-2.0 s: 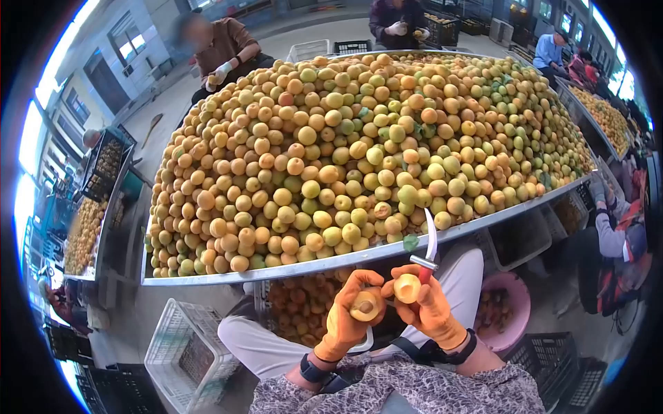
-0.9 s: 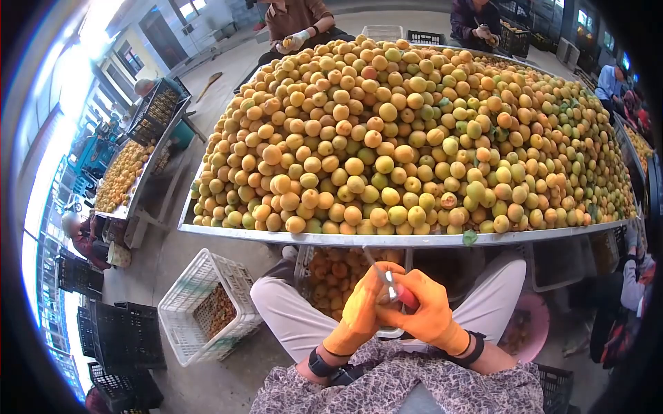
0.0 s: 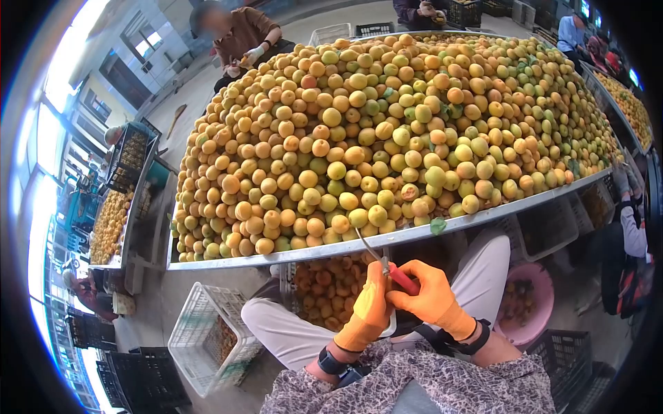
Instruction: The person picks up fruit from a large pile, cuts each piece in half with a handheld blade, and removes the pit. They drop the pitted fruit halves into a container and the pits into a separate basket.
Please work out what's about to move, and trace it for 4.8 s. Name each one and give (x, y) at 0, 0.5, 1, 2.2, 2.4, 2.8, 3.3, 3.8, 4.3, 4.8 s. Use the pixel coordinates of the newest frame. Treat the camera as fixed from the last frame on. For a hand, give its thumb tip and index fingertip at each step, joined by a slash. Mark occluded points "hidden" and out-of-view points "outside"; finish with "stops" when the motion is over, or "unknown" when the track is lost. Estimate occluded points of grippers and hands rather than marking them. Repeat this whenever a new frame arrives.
red-handled curved knife: (384, 265) (398, 258) (445, 227) (404, 248) (386, 249) (344, 280) (365, 299) (346, 302) (361, 294) (378, 289)
yellow apricot: (385, 290) (401, 287) (372, 290) hidden hidden hidden hidden hidden hidden hidden
yellow apricot: hidden hidden hidden (222, 185) (228, 182) (316, 260) (327, 289) (340, 299) (348, 296) (320, 282)
left hand: (394, 289)/(392, 268) (399, 265)/(410, 265) (375, 279)/(378, 274) (242, 181)/(224, 177) (220, 183)/(236, 173) (288, 253)/(329, 237) (347, 304)/(330, 269) (355, 305)/(340, 281) (363, 297)/(347, 281) (309, 279)/(328, 265)
right hand: (392, 294)/(395, 277) (413, 287)/(411, 267) (448, 244)/(453, 229) (399, 271)/(399, 263) (390, 268)/(390, 270) (357, 298)/(354, 303) (374, 315)/(376, 327) (357, 313)/(367, 328) (362, 303)/(367, 310) (389, 296)/(390, 314)

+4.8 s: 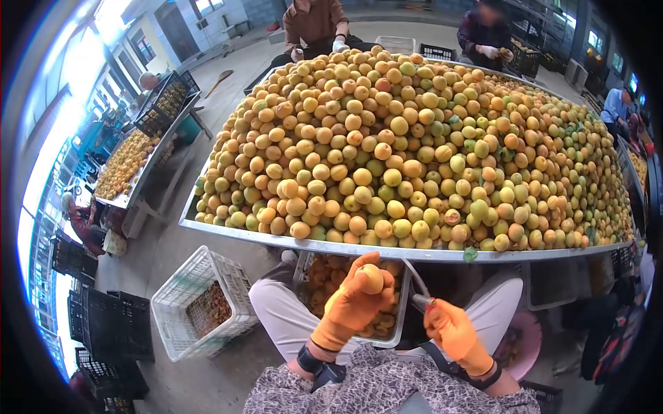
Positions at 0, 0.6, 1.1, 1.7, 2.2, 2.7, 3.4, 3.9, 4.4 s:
red-handled curved knife: (423, 298) (406, 307) (413, 321) (424, 335) (425, 336) (434, 335) (419, 336) (406, 304) (436, 301)
yellow apricot: (370, 279) (391, 282) (404, 302) (403, 320) (406, 320) (411, 319) (404, 322) (397, 311) (419, 310)
left hand: (362, 274)/(381, 265) (361, 272)/(404, 268) (383, 294)/(417, 288) (421, 347)/(427, 310) (423, 349)/(426, 303) (430, 345)/(428, 300) (419, 340)/(417, 299) (392, 292)/(416, 291) (422, 299)/(429, 288)
right hand: (433, 306)/(425, 324) (418, 320)/(401, 330) (410, 328)/(403, 313) (421, 333)/(403, 327) (422, 335)/(404, 330) (425, 337)/(410, 331) (421, 342)/(422, 340) (401, 332)/(401, 292) (410, 331)/(415, 293)

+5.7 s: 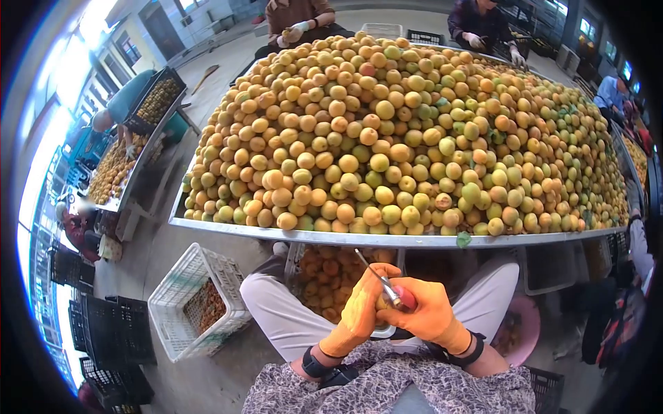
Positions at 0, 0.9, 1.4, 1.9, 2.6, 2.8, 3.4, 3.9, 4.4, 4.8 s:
red-handled curved knife: (390, 291) (418, 283) (496, 250) (468, 238) (424, 249) (406, 251) (387, 266) (397, 287) (401, 288) (413, 277)
yellow apricot: (384, 302) (429, 288) (454, 273) hidden hidden hidden hidden hidden hidden hidden
yellow apricot: hidden hidden hidden hidden (281, 196) (298, 190) (360, 245) (374, 283) (375, 285) (386, 274)
left hand: (395, 295)/(394, 276) (445, 287)/(445, 272) (459, 248)/(477, 262) (340, 244)/(336, 232) (290, 197)/(271, 189) (308, 192)/(295, 181) (340, 247)/(364, 225) (366, 295)/(381, 261) (385, 300)/(379, 266) (397, 281)/(391, 255)
right hand: (380, 314)/(387, 285) (435, 291)/(442, 277) (479, 266)/(476, 260) (474, 258)/(473, 249) (421, 268)/(419, 270) (407, 274)/(406, 274) (399, 280)/(389, 292) (404, 305)/(398, 307) (401, 303)/(397, 306) (424, 290)/(407, 301)

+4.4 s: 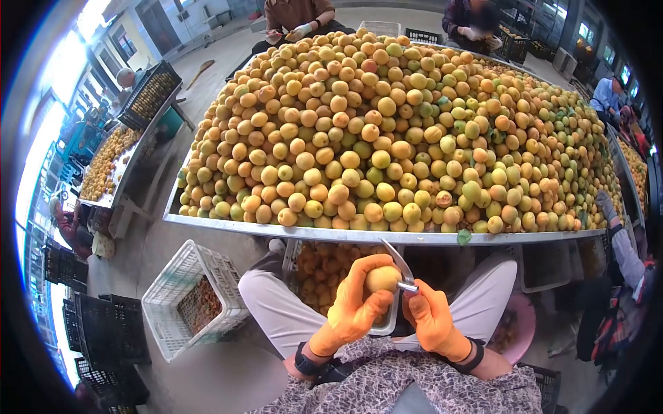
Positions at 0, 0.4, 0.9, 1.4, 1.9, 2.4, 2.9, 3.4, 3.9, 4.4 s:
red-handled curved knife: (408, 285) (422, 274) (450, 269) (425, 299) (438, 318) (455, 324) (458, 318) (453, 317) (454, 297) (442, 277)
yellow apricot: (383, 282) (394, 271) (399, 257) (409, 278) (428, 308) (442, 316) (446, 306) (440, 306) (434, 271) (432, 288)
left hand: (395, 297)/(387, 263) (406, 278)/(398, 251) (383, 248)/(413, 248) (396, 292)/(420, 259) (437, 332)/(443, 295) (441, 344)/(465, 294) (449, 334)/(463, 283) (443, 330)/(457, 286) (443, 290)/(444, 253) (442, 302)/(448, 263)
right hand: (410, 299)/(404, 303) (434, 286)/(414, 297) (461, 289)/(453, 291) (437, 313)/(424, 329) (441, 331)/(428, 331) (463, 329)/(452, 329) (459, 328)/(450, 326) (455, 327)/(447, 321) (463, 310)/(461, 318) (436, 307)/(441, 265)

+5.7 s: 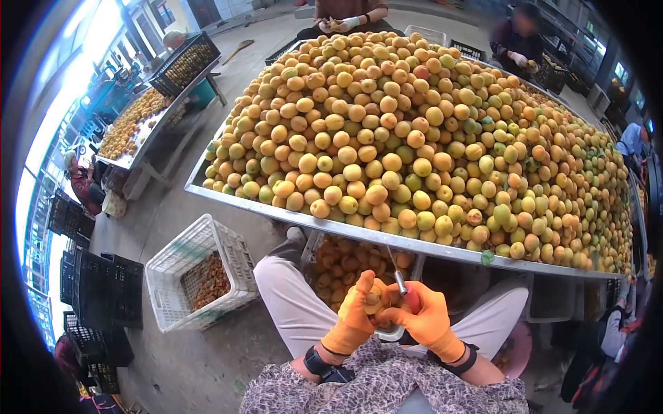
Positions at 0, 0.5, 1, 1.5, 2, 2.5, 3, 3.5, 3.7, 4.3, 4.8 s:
red-handled curved knife: (401, 283) (378, 307) (493, 268) (470, 269) (427, 295) (422, 298) (432, 278) (431, 297) (427, 300) (430, 305) (426, 318)
yellow apricot: (377, 299) (391, 312) hidden hidden hidden hidden hidden hidden hidden hidden hidden
yellow apricot: hidden hidden hidden (393, 205) (407, 290) (405, 297) (412, 279) (403, 273) (405, 276) (408, 287) (415, 302)
left hand: (358, 272)/(380, 292) (386, 286)/(402, 305) (371, 252)/(364, 238) (401, 206)/(400, 193) (411, 288)/(422, 274) (412, 298)/(418, 281) (419, 287)/(418, 262) (383, 271)/(417, 259) (382, 269)/(421, 261) (393, 290)/(423, 277) (410, 314)/(433, 292)
right hand: (383, 314)/(392, 290) (392, 315)/(395, 295) (489, 282)/(496, 267) (475, 289)/(463, 292) (440, 316)/(426, 318) (425, 315)/(427, 310) (439, 299)/(431, 302) (443, 316)/(433, 319) (435, 319)/(427, 322) (436, 323)/(431, 325) (427, 333)/(427, 330)

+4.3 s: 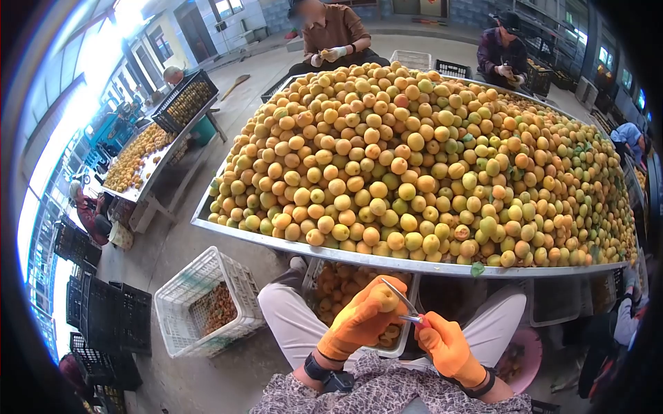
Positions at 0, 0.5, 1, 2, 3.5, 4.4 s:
red-handled curved knife: (412, 315) (409, 327) (419, 338) (433, 341) (408, 308) (430, 270)
yellow apricot: (385, 298) (391, 310) (402, 322) (415, 328) (406, 320) (414, 298)
left hand: (368, 300)/(402, 289) (382, 318)/(410, 301) (403, 349)/(418, 312) (422, 351)/(432, 318) (407, 306)/(426, 299) (358, 287)/(386, 293)
right hand: (418, 331)/(416, 333) (410, 340)/(412, 338) (412, 347)/(411, 343) (422, 346)/(420, 342) (404, 334)/(406, 297) (441, 291)/(401, 293)

